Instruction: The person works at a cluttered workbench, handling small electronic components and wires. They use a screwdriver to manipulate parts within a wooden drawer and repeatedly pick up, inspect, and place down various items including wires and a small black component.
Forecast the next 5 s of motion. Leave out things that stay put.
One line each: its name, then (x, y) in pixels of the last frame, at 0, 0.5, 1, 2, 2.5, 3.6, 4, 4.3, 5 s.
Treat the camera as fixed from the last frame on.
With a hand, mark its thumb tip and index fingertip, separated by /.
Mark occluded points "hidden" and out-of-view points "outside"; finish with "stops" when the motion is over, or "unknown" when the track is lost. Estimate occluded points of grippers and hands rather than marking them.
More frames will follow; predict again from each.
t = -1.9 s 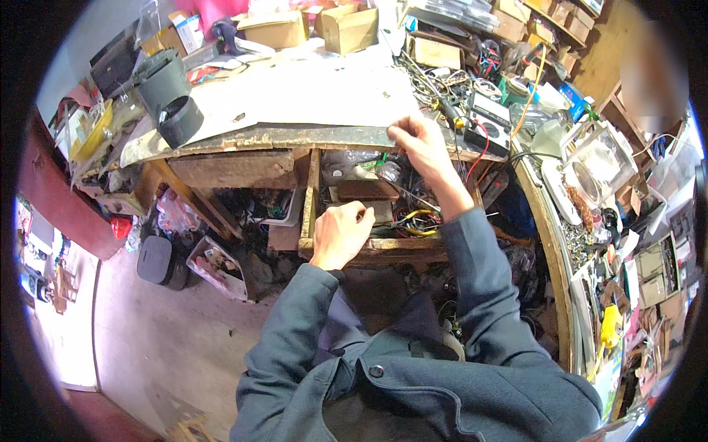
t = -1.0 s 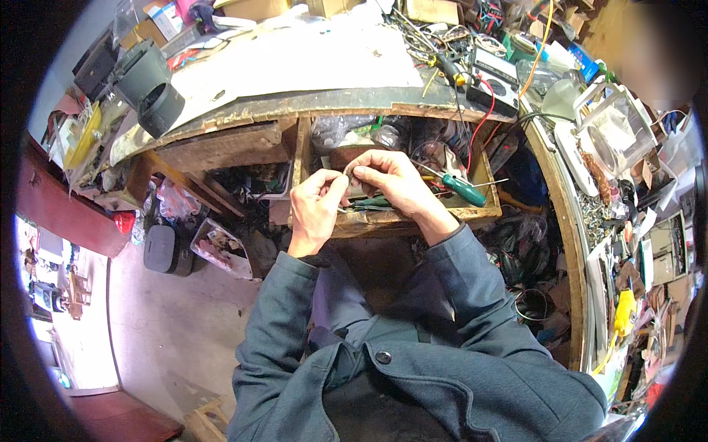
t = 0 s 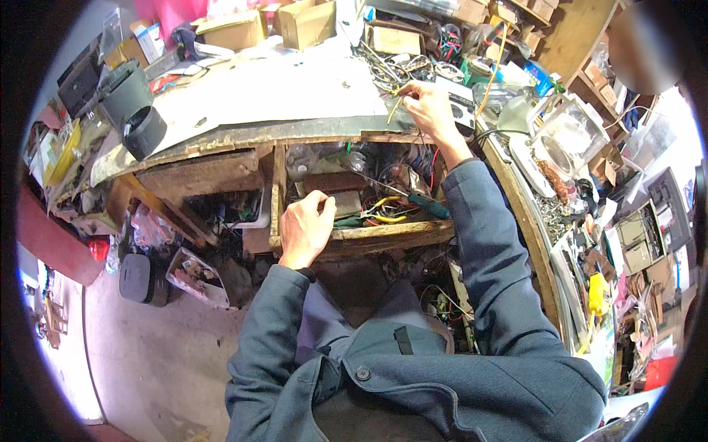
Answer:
green-handled screwdriver: (426, 204) (426, 204) (414, 198) (392, 64) (390, 80) stops
yellow-handled pliers: (384, 210) (384, 210) (384, 210) (384, 210) (384, 210) (375, 103) (393, 103) stops
metal tweezers: hidden hidden hidden (414, 194) (414, 194) (414, 194) (414, 194) (410, 190) (313, 188)
right hand: (403, 97)/(401, 92) (390, 98)/(392, 99) (415, 197)/(418, 184) (394, 68)/(392, 64) (393, 151)/(390, 143) (376, 111)/(376, 102) (398, 164)/(403, 161) (422, 186)/(425, 186) (324, 201)/(325, 180)

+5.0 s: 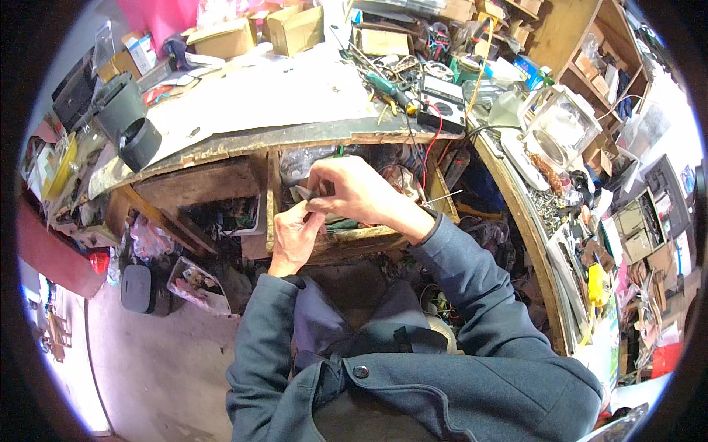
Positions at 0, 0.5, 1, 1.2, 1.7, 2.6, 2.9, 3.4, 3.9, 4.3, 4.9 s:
metal tweezers: (304, 193) (295, 189) (366, 92) (354, 96) (360, 100) stops
long thin screwdriver: (436, 199) (436, 199) hidden hidden hidden (366, 181) (319, 172) (292, 175) (375, 66) (382, 68) hidden
left hand: (322, 208)/(324, 209) (311, 199)/(314, 206) (322, 199)/(321, 203) (317, 200)/(316, 205) (320, 198)/(321, 205) (339, 211)/(333, 204) (326, 210)/(327, 208) (310, 199)/(315, 201) (317, 200)/(320, 206) (316, 198)/(319, 206) (312, 196)/(318, 202)
right hand: (316, 205)/(316, 185) (322, 221)/(309, 185) (365, 104)/(367, 90) (361, 103)/(366, 97) (414, 202)/(408, 196) (376, 182)/(386, 181) (327, 199)/(319, 184) (323, 224)/(317, 190) (393, 81)/(393, 77) (390, 74)/(396, 71) (410, 187)/(414, 181)

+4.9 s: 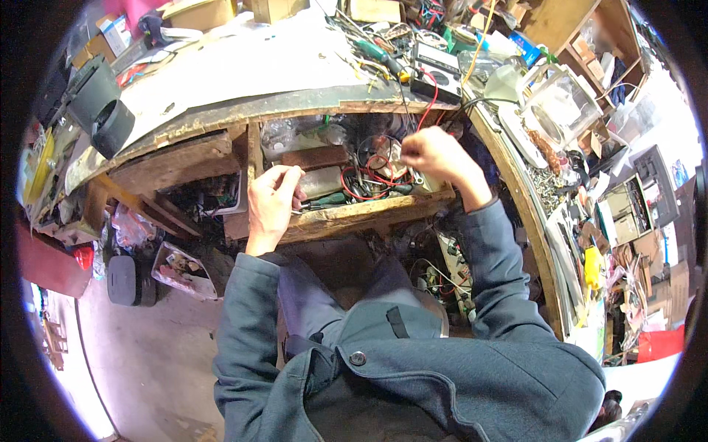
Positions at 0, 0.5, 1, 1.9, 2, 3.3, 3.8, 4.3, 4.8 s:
red and black test leads: (366, 181) (359, 182) (371, 116) (381, 65) (384, 65) stops
crumpled beige rag: (386, 158) (386, 158) (386, 158) (386, 158) (386, 158) (386, 158) (386, 155) (401, 151) (401, 151)
right hand: (402, 158)/(406, 153) (385, 186)/(381, 174) (428, 60)/(424, 64) (407, 34)/(394, 22) (406, 39)/(392, 24) (385, 170)/(392, 161) (392, 169)/(400, 156) (365, 171)/(370, 163) (337, 186)/(342, 185)

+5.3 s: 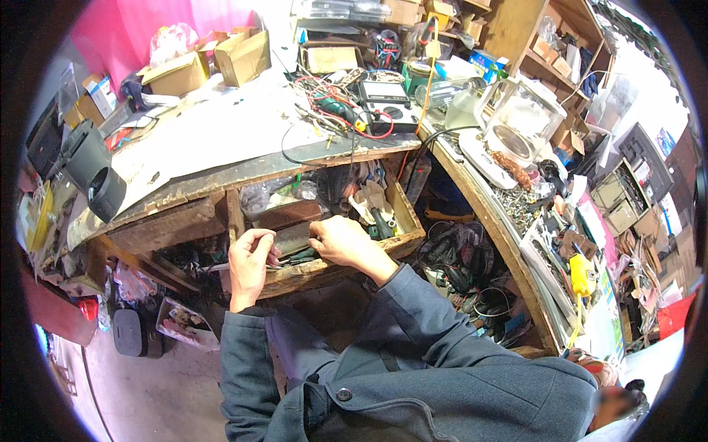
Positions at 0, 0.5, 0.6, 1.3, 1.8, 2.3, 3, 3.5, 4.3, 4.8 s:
left hand: (270, 235)/(275, 236) (269, 235)/(274, 236) (270, 235)/(275, 236) (275, 232)/(277, 235) (271, 233)/(273, 236) (276, 233)/(277, 235) (280, 234)/(275, 231) (279, 241)/(277, 243) (290, 244)/(287, 240) (290, 242)/(287, 240)

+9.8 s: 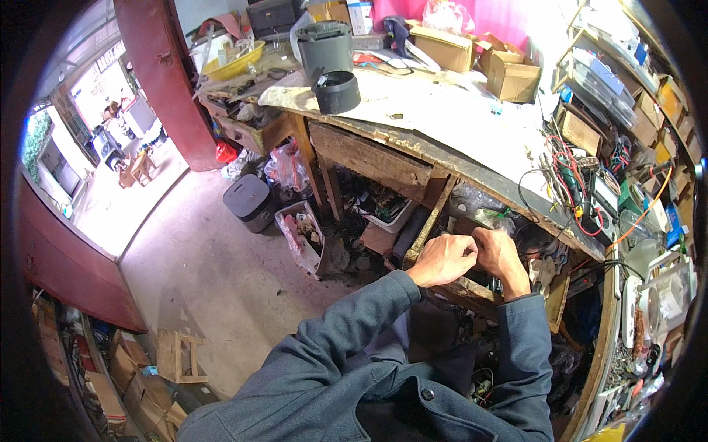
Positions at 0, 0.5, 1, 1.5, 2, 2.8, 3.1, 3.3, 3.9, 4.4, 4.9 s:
left hand: (474, 257)/(470, 252) (474, 256)/(470, 252) (474, 256)/(471, 250) (474, 256)/(469, 252) (476, 257)/(467, 254) (476, 255)/(466, 255) (476, 256)/(466, 256) (476, 257)/(467, 256) (476, 256)/(470, 253) (457, 224)/(462, 221) (476, 271)/(462, 264)
right hand: (475, 245)/(477, 241) (475, 247)/(477, 241) (474, 249)/(477, 244) (475, 249)/(475, 242) (474, 249)/(474, 241) (475, 247)/(477, 243) (474, 248)/(477, 243) (474, 247)/(478, 243) (470, 252)/(473, 245) (466, 254)/(474, 252) (461, 291)/(475, 286)

